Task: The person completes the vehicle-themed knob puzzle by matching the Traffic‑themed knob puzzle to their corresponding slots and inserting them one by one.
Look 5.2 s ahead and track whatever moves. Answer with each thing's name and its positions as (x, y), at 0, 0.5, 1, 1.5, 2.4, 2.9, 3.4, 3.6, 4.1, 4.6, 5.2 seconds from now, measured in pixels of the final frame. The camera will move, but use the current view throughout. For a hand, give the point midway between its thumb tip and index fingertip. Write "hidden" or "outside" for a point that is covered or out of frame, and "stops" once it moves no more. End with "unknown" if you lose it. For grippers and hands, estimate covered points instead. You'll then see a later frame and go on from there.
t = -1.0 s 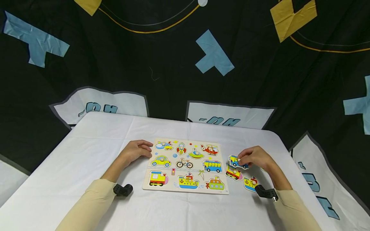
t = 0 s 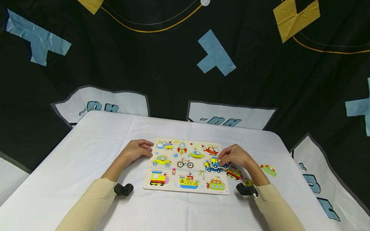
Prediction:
right hand: (214, 161) (211, 163) (208, 163) (207, 165) (207, 165) (209, 163) (220, 164) (224, 166) (228, 171) stops

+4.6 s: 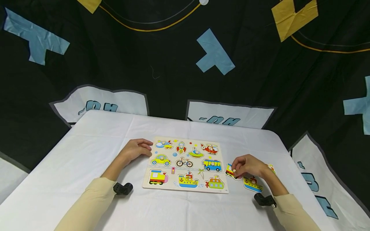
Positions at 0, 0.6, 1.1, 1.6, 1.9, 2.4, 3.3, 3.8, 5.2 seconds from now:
red and yellow train puzzle piece: (234, 171) (233, 170) (233, 166) (223, 160) (216, 159) (204, 158) (182, 163) (170, 169) (158, 177)
right hand: (227, 171) (227, 170) (227, 165) (218, 159) (211, 158) (199, 158) (177, 163) (166, 168) (154, 177)

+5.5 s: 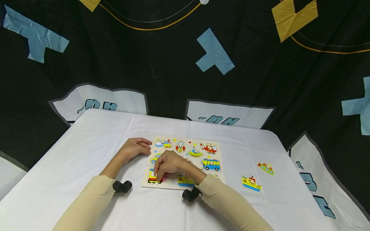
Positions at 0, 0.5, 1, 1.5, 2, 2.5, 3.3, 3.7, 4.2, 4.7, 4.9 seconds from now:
right hand: (153, 176) (153, 175) (164, 166) (181, 159) (202, 159) (220, 157) (242, 174) (245, 179) stops

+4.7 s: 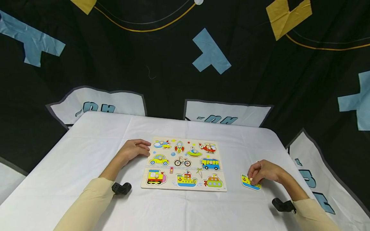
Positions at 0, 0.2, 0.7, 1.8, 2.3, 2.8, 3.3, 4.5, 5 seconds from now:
yellow and blue ship puzzle piece: (251, 182) (250, 182) (246, 177) (224, 167) (211, 167) (199, 171) (191, 177) (186, 180) (187, 180)
right hand: (245, 180) (244, 180) (241, 174) (219, 164) (206, 164) (195, 168) (186, 173) (181, 178) (181, 178)

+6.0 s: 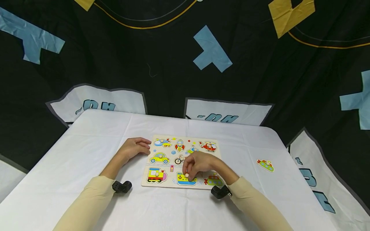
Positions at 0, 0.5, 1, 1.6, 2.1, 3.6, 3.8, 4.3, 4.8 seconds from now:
right hand: (183, 176) (191, 168) (207, 158) (226, 150) (239, 148) (262, 162) stops

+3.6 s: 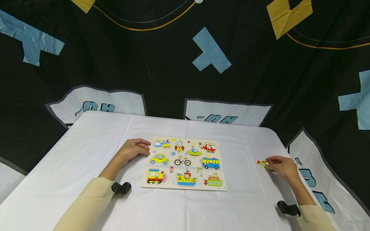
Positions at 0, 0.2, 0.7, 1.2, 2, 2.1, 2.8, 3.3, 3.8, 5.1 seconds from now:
green submarine puzzle piece: (265, 166) (265, 165) (265, 165) (264, 165) (254, 160) (252, 160) (238, 160) (230, 163) (222, 172) (214, 181)
right hand: (262, 163) (261, 163) (262, 163) (261, 163) (250, 156) (248, 156) (233, 156) (225, 161) (217, 169) (209, 178)

